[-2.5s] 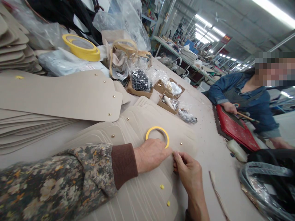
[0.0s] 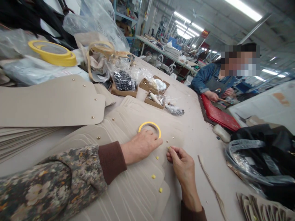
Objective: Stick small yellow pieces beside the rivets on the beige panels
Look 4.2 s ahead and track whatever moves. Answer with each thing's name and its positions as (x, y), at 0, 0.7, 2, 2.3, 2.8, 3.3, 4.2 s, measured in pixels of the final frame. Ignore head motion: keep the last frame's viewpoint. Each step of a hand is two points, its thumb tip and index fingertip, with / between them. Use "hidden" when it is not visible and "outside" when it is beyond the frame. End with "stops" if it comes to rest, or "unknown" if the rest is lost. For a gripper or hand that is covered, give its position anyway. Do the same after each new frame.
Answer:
left hand: (155, 144)/(155, 146) (154, 149)/(154, 151) (157, 147)/(159, 149) (161, 151)/(168, 141) (158, 150)/(158, 150) (155, 145)/(156, 149) (152, 145)/(153, 148)
right hand: (170, 148)/(169, 149) (161, 157)/(161, 162) (161, 161)/(159, 167) (167, 155)/(167, 148) (165, 152)/(162, 152) (170, 143)/(170, 147) (168, 145)/(169, 148)

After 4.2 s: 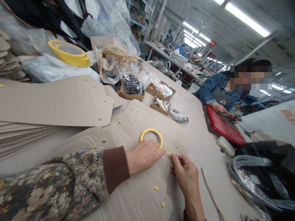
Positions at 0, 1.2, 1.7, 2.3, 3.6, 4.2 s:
thin yellow tape roll: (151, 141) (157, 145) (156, 144) (156, 145) (157, 149) (163, 150)
left hand: (157, 153)/(157, 155) (166, 160)/(170, 153) (165, 157)/(163, 159) (161, 159)/(160, 161) (157, 163)/(159, 167) (165, 164)/(178, 160)
right hand: (172, 154)/(172, 157) (171, 160)/(168, 157) (171, 158)/(169, 159) (174, 160)/(173, 161) (166, 174)/(164, 175) (175, 169)/(173, 163)

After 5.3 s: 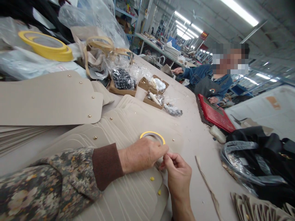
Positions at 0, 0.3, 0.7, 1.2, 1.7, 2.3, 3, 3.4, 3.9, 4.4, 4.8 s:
thin yellow tape roll: (153, 142) (153, 141) (148, 137) (148, 137) (152, 138) (154, 143) (153, 140) (151, 140) (150, 140) (151, 142) (157, 146)
left hand: (158, 155)/(159, 156) (159, 152)/(159, 155) (156, 150)/(154, 152) (155, 149)/(154, 151) (155, 149)/(157, 152) (161, 156)/(167, 150) (160, 151)/(158, 153) (154, 152)/(156, 155) (153, 152)/(155, 155) (155, 154)/(156, 156) (160, 158)/(164, 159)
right hand: (165, 154)/(164, 158) (170, 151)/(170, 153) (165, 151)/(164, 155) (171, 153)/(171, 154) (164, 156)/(161, 159) (167, 157)/(162, 155) (172, 157)/(171, 160) (168, 162)/(169, 167) (166, 162)/(165, 166) (168, 165)/(166, 166) (168, 164)/(165, 173)

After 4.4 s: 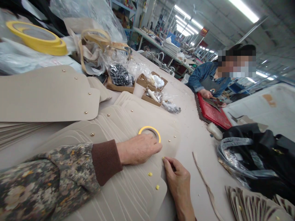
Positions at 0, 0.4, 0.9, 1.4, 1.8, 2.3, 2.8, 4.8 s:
thin yellow tape roll: (149, 138) (154, 142) (154, 142) (154, 140) (148, 136) (147, 135) (147, 135) hidden
left hand: (153, 150)/(153, 152) (158, 154)/(162, 155) (160, 156)/(166, 149) (159, 152)/(158, 155) (154, 149)/(152, 151) (152, 147)/(152, 149) (152, 145)/(152, 149) unknown
right hand: (165, 161)/(163, 161) (166, 160)/(163, 168) (165, 156)/(162, 156) (171, 151)/(169, 155) (168, 148)/(167, 152) (169, 148)/(172, 149) (166, 151)/(164, 153) (177, 153)/(175, 155)

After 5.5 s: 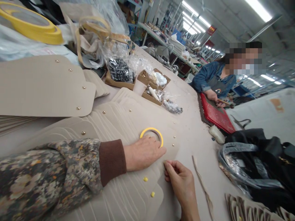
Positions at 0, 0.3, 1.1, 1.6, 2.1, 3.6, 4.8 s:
thin yellow tape roll: (152, 140) (152, 140) (157, 141) (157, 143) (158, 141) (152, 133) (155, 137)
left hand: (157, 153)/(157, 155) (157, 153)/(157, 156) (158, 154)/(165, 157) (162, 160)/(171, 153) (164, 156)/(163, 158) (156, 144)/(157, 148) (162, 148)/(161, 151)
right hand: (165, 162)/(164, 168) (165, 161)/(167, 162) (166, 162)/(164, 175) (170, 162)/(165, 160) (171, 156)/(168, 160) (165, 157)/(164, 162) (176, 149)/(174, 152)

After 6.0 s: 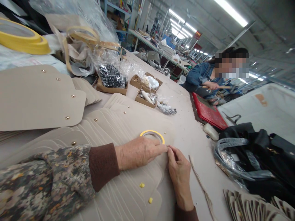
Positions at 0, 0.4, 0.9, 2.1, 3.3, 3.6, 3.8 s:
thin yellow tape roll: (152, 141) (151, 141) (153, 143) (147, 143) (149, 137) (150, 136) (149, 129)
left hand: (157, 152)/(165, 151) (159, 155)/(164, 149) (160, 154)/(158, 156) (151, 157)/(152, 160) (155, 150)/(163, 141) (157, 147)/(165, 138) (157, 139)/(163, 131)
right hand: (170, 150)/(168, 148) (165, 155)/(161, 154) (167, 151)/(165, 155) (162, 165)/(163, 165) (159, 170)/(159, 175) (166, 157)/(164, 152) (166, 154)/(166, 144)

